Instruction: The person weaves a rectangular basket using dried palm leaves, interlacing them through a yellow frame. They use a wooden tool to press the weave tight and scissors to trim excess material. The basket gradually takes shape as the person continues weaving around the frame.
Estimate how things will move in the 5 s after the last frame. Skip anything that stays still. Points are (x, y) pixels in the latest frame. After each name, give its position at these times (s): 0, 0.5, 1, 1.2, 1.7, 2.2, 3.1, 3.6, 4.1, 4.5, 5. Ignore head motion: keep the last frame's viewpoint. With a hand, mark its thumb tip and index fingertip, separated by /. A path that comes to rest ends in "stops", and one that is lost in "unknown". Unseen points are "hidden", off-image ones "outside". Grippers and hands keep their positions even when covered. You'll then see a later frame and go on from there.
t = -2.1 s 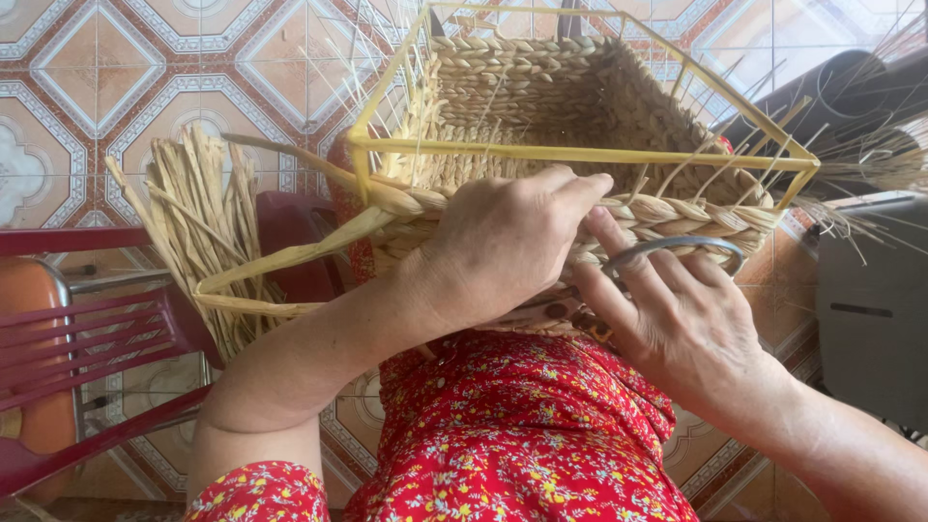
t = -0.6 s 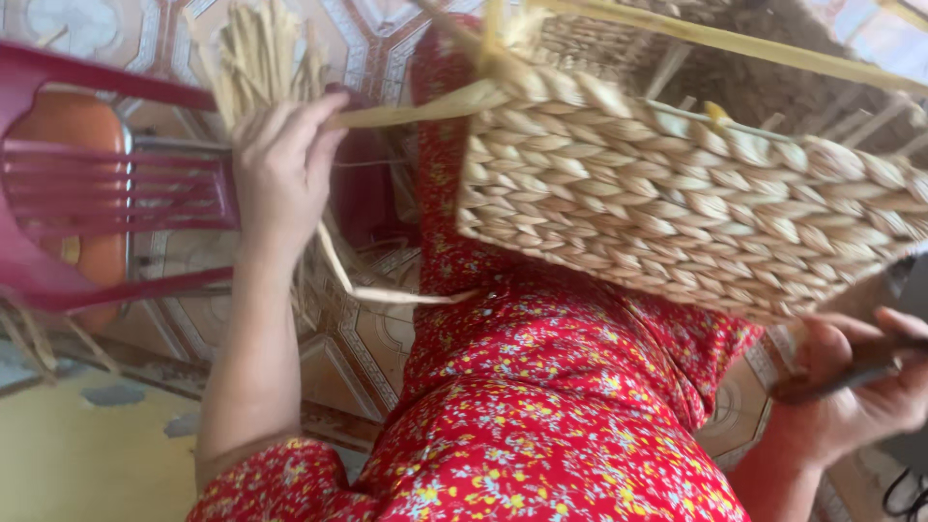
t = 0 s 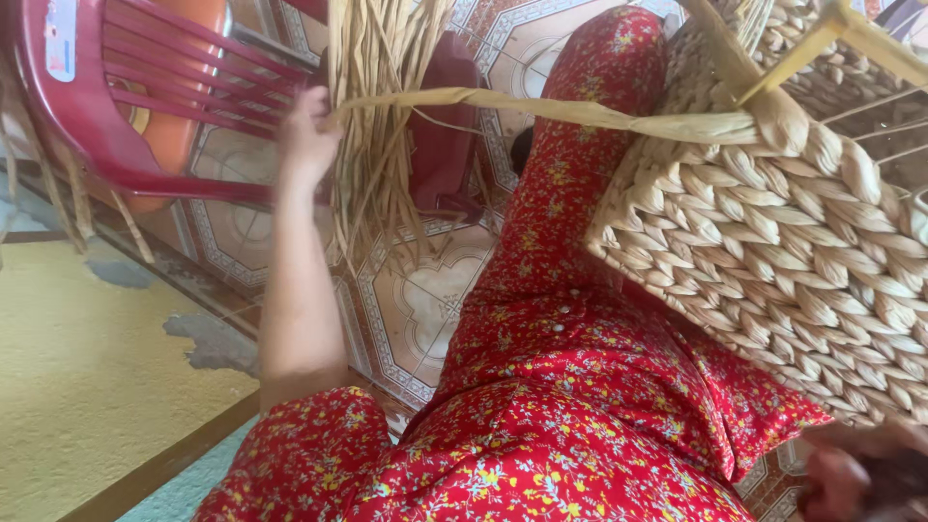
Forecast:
metal scissors: (892, 479) (655, 342) (603, 311) (558, 305) (556, 235) (563, 234) (463, 229) (391, 113) (406, 115) stops
long dried leaf strip: hidden (383, 33) (71, 96) (52, 139) (150, 187) (156, 140) (431, 153) (342, 31) (247, 9) outside outside
left hand: (341, 123)/(323, 84) (421, 96)/(402, 67) (195, 120)/(73, 108) (181, 164)/(13, 173) (380, 232)/(232, 176) (339, 197)/(303, 178) (465, 220)/(466, 212) (389, 101)/(398, 95) (279, 78)/(275, 53) (641, 387)/(655, 374) (800, 364)/(787, 352)
right hand: (820, 421)/(876, 411) (632, 379)/(656, 320) (586, 384)/(593, 300) (548, 396)/(545, 299) (542, 313)/(527, 240) (546, 284)/(532, 242) (518, 323)/(512, 262) (526, 338)/(516, 286) (544, 325)/(534, 280) (725, 420)/(713, 352) outside

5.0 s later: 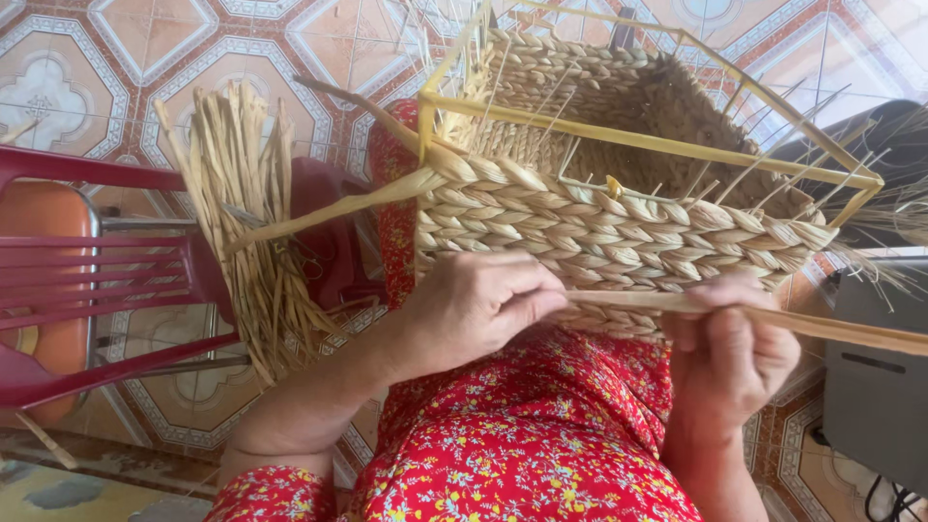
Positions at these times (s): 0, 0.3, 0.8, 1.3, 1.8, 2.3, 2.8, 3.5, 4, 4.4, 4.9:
woven basket with yellow frame: (616, 174) (616, 174) (634, 183) (639, 181) (633, 174) (634, 174) (630, 172) (622, 174) stops
long dried leaf strip: (754, 315) (747, 305) (826, 319) (747, 299) (680, 310) (703, 335) (685, 348) (730, 103) (737, 38) (644, 336) (593, 249)
left hand: (568, 302)/(560, 297) (549, 279)/(548, 268) (520, 210)/(516, 194) (545, 179)/(551, 153) (546, 184)/(525, 195) (560, 203)/(571, 179) (565, 191)/(563, 180) (567, 191)/(571, 174) (575, 191)/(571, 173) (571, 191)/(575, 174) (577, 202)/(574, 178)
right hand: (723, 313)/(695, 303) (749, 346)/(738, 277) (803, 261)/(759, 247) (707, 226)/(681, 221) (652, 233)/(642, 227) (633, 280)/(637, 272) (663, 296)/(683, 297) outside/(890, 41) outside (661, 208)/(677, 186) (646, 160)/(638, 145)

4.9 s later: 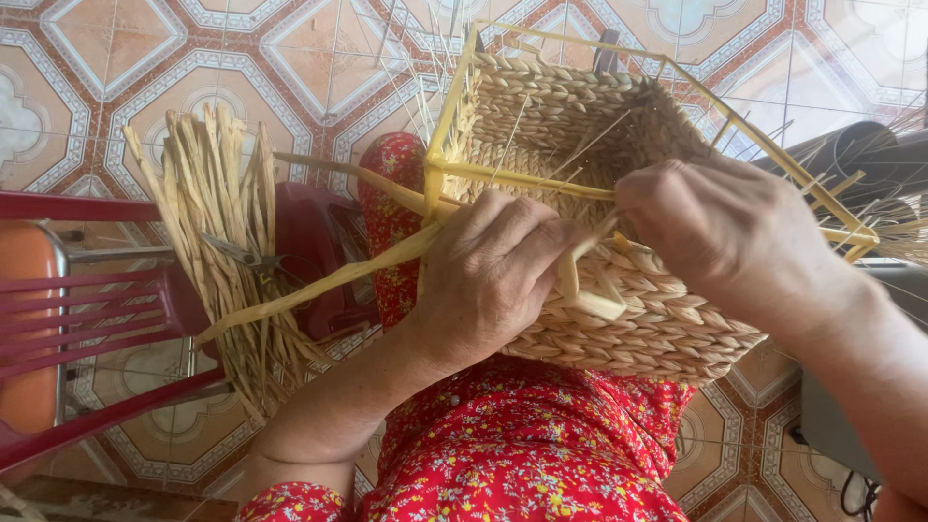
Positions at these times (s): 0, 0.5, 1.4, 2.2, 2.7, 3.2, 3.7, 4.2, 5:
long dried leaf strip: (594, 297) (679, 102) (701, 123) (645, 119) (599, 164) (582, 213) (568, 220) (619, 245) (550, 266)
left hand: (579, 256)/(576, 234) (575, 243)/(571, 239) (559, 275)/(575, 236) (597, 282)/(550, 254) (528, 329)/(509, 330) (508, 368)/(488, 363) (539, 374)/(538, 298) (579, 250)/(571, 237) (512, 333)/(491, 335)
right hand: (641, 206)/(633, 192) (695, 21)/(687, 30) (609, 167)/(598, 158) (599, 212)/(580, 204) (629, 275)/(645, 233) (618, 271)/(641, 231) (629, 244)/(615, 214) (655, 268)/(656, 224) (594, 239)/(604, 228)

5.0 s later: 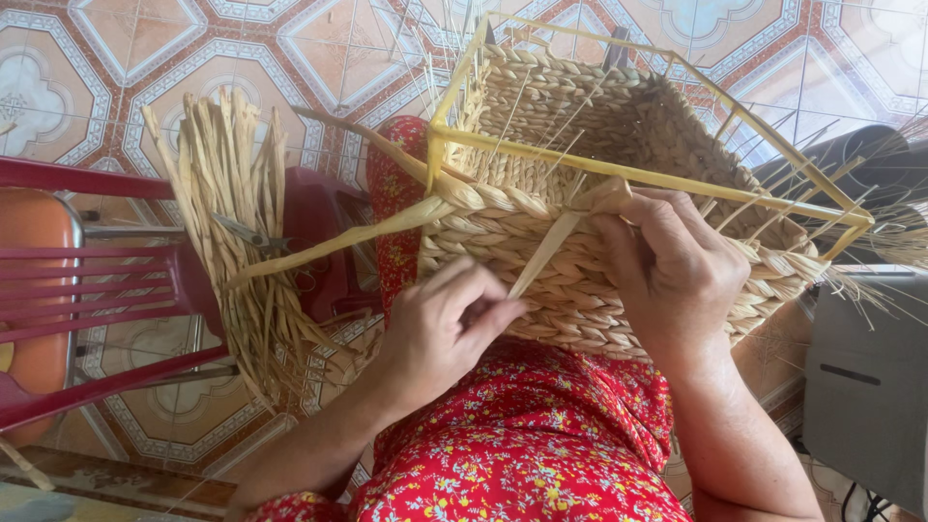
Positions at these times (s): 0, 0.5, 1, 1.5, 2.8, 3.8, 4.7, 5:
long dried leaf strip: (558, 239) (503, 307) (522, 267) (557, 336) (544, 396) (675, 56) (591, 205) (671, 134)
left hand: (517, 307)/(497, 308) (469, 368)/(467, 359) (511, 281)/(517, 289) (547, 373)/(531, 369) (562, 240)/(559, 247) (578, 193)/(570, 188) (571, 200)/(560, 191) (576, 196)/(559, 194)
right hand: (604, 212)/(615, 199) (599, 210)/(611, 204) (596, 215)/(608, 217) (559, 289)/(549, 272) (528, 380)/(524, 366) (805, 2)/(796, 17) (641, 191)/(635, 162) (752, 68)/(734, 32)

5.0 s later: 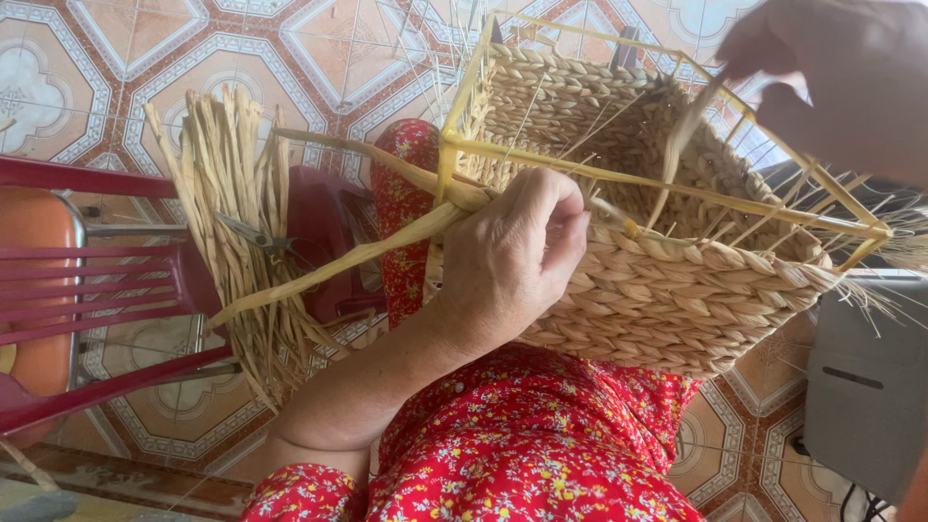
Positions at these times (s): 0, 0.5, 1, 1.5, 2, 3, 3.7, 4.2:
long dried leaf strip: (676, 145) (678, 91) (678, 81) (680, 85) (673, 80) (607, 130) (798, 328) (759, 98)
left hand: (581, 211)/(564, 210) (569, 248)/(586, 233) (575, 255)/(599, 222) (579, 253)/(597, 229) (596, 260)/(586, 238) (572, 235)/(587, 204) (575, 230)/(594, 210) (600, 222)/(590, 215)
right hand: (759, 80)/(740, 44) (666, 119)/(643, 110) (634, 145)/(620, 137) (619, 163)/(609, 169) (611, 216)/(601, 203) (582, 267)/(591, 260) (773, 275)/(792, 251) (726, 152)/(732, 127)

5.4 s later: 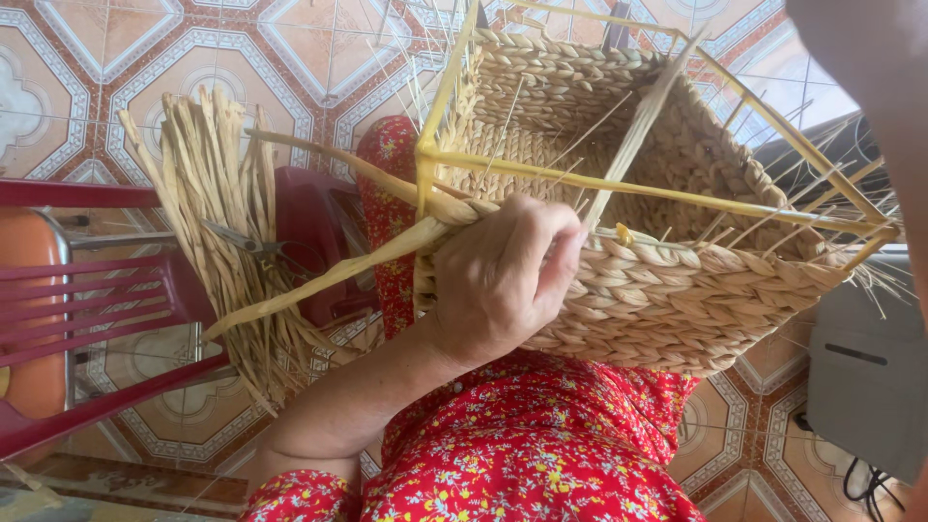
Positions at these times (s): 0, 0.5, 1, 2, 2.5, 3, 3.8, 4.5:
long dried leaf strip: (645, 116) (592, 198) (614, 168) (660, 107) (654, 119) (651, 122) (613, 159) (644, 401)
left hand: (586, 224)/(569, 226) (581, 224)/(564, 227) (579, 272)/(598, 248) (585, 267)/(607, 246) (582, 265)/(611, 242) (594, 266)/(607, 244) (585, 252)/(583, 217) (568, 229)/(581, 216)
right hand: (751, 20)/(735, 16) (598, 217)/(552, 171) unknown

